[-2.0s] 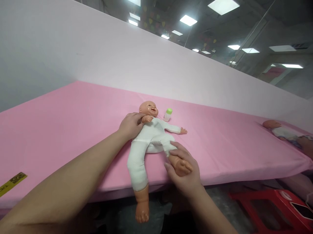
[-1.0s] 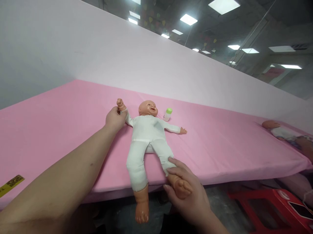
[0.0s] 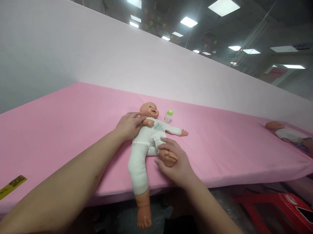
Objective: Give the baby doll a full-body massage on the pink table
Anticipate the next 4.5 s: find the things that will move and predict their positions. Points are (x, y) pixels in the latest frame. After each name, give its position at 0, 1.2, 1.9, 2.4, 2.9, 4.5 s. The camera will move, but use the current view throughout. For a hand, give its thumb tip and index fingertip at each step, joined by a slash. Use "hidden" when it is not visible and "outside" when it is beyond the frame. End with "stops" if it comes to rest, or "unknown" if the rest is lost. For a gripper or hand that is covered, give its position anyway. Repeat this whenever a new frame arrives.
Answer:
baby doll in white bodysuit: (149, 138) (149, 138) (152, 138) (148, 134) (147, 134) (144, 135)
left hand: (143, 124)/(147, 118) (115, 115)/(103, 108) (143, 122)/(139, 112) (143, 123)/(138, 115) (142, 122)/(136, 115) unknown
right hand: (158, 160)/(159, 148) (165, 207)/(158, 184) (168, 128)/(163, 134) (154, 123)/(152, 123) (154, 123)/(153, 122) (135, 119)/(138, 110)

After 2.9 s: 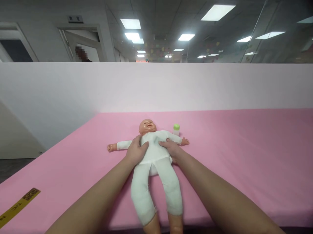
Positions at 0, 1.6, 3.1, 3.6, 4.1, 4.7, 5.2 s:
baby doll in white bodysuit: (154, 153) (143, 158) (147, 153) (147, 152) (152, 151) (151, 149) (151, 146)
right hand: (158, 142)/(159, 140) (132, 143)/(137, 133) (156, 143)/(156, 139) (158, 143)/(158, 143) (164, 143)/(169, 148) (158, 142)/(158, 144) (147, 157)/(152, 138)

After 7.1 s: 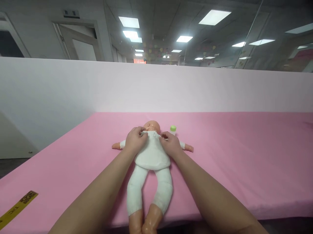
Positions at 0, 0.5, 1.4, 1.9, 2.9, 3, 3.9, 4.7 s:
left hand: (146, 134)/(146, 130) (145, 148)/(148, 143) (148, 168)/(155, 154) (151, 155)/(146, 165) (148, 154)/(151, 153) (148, 154)/(152, 150) (150, 151)/(146, 159) (150, 154)/(154, 147)
right hand: (160, 137)/(160, 135) (157, 151)/(152, 150) (159, 166)/(154, 157) (153, 154)/(161, 162) (157, 155)/(153, 152) (156, 155)/(154, 150) (158, 153)/(152, 152) (155, 151)/(152, 151)

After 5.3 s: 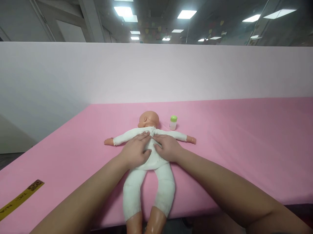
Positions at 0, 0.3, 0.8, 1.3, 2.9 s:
left hand: (150, 149)/(152, 136) (149, 146)/(151, 141) (151, 144)/(150, 132) (150, 144)/(148, 129) unknown
right hand: (155, 144)/(151, 138) (155, 145)/(152, 141) (155, 145)/(152, 133) (154, 145)/(154, 130) (155, 139)/(158, 129)

